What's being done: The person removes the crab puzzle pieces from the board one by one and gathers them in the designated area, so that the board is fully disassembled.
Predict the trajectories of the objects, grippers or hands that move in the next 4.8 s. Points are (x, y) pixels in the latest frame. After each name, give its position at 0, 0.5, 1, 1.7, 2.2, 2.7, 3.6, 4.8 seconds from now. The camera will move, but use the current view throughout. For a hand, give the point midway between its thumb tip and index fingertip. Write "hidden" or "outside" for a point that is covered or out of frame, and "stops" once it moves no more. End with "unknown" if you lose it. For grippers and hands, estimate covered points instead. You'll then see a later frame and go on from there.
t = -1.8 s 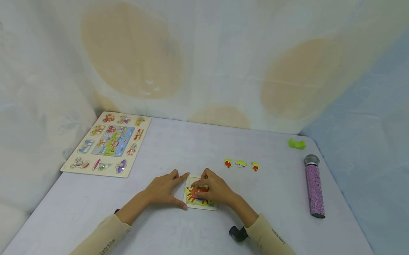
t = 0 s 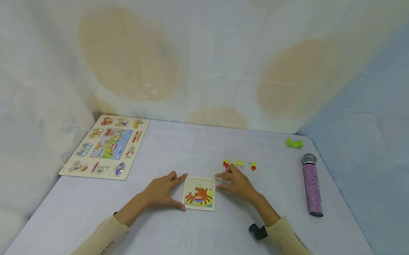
orange crab body puzzle piece: (199, 192) (199, 192) (199, 192) (199, 192) (199, 192) (199, 192) (198, 190) (241, 178)
left hand: (188, 191) (198, 193) (201, 192) (200, 192) (196, 188) (187, 192) stops
right hand: (217, 182) (209, 194) (209, 195) (210, 194) (210, 194) (202, 191) (199, 190) (245, 177)

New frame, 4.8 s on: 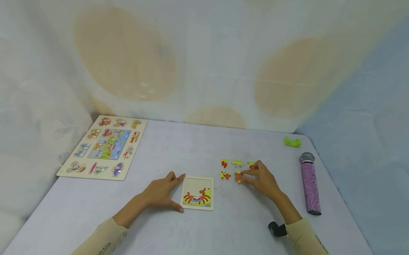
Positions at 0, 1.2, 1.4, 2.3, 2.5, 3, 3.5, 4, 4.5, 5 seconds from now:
left hand: (185, 192) (186, 193) (191, 200) (202, 212) (203, 211) (203, 211) (203, 211) (203, 211) (203, 211) (198, 205)
right hand: (243, 177) (213, 193) stops

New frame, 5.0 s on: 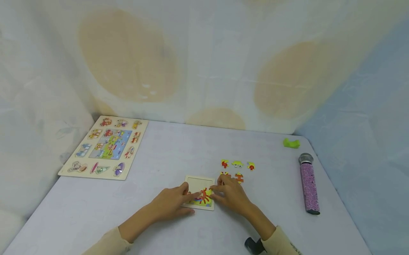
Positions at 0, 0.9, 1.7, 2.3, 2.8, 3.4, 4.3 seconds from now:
left hand: (199, 204) (204, 211) (204, 211) (204, 210) (204, 210) (204, 210) (204, 189)

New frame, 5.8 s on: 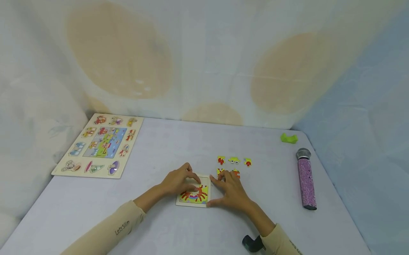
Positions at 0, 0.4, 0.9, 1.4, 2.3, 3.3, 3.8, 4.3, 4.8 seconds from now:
left hand: (200, 187) (200, 186) (201, 187) (189, 189) (189, 187) (189, 187) (189, 187) (188, 187) (196, 198)

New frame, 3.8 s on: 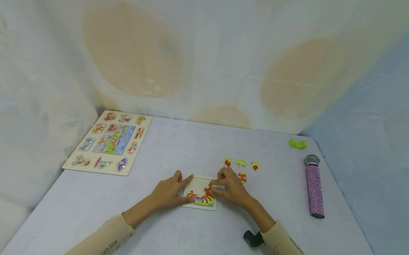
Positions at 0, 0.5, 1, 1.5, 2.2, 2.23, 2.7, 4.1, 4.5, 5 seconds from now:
left hand: (195, 188) (194, 188) (202, 199) (206, 208) stops

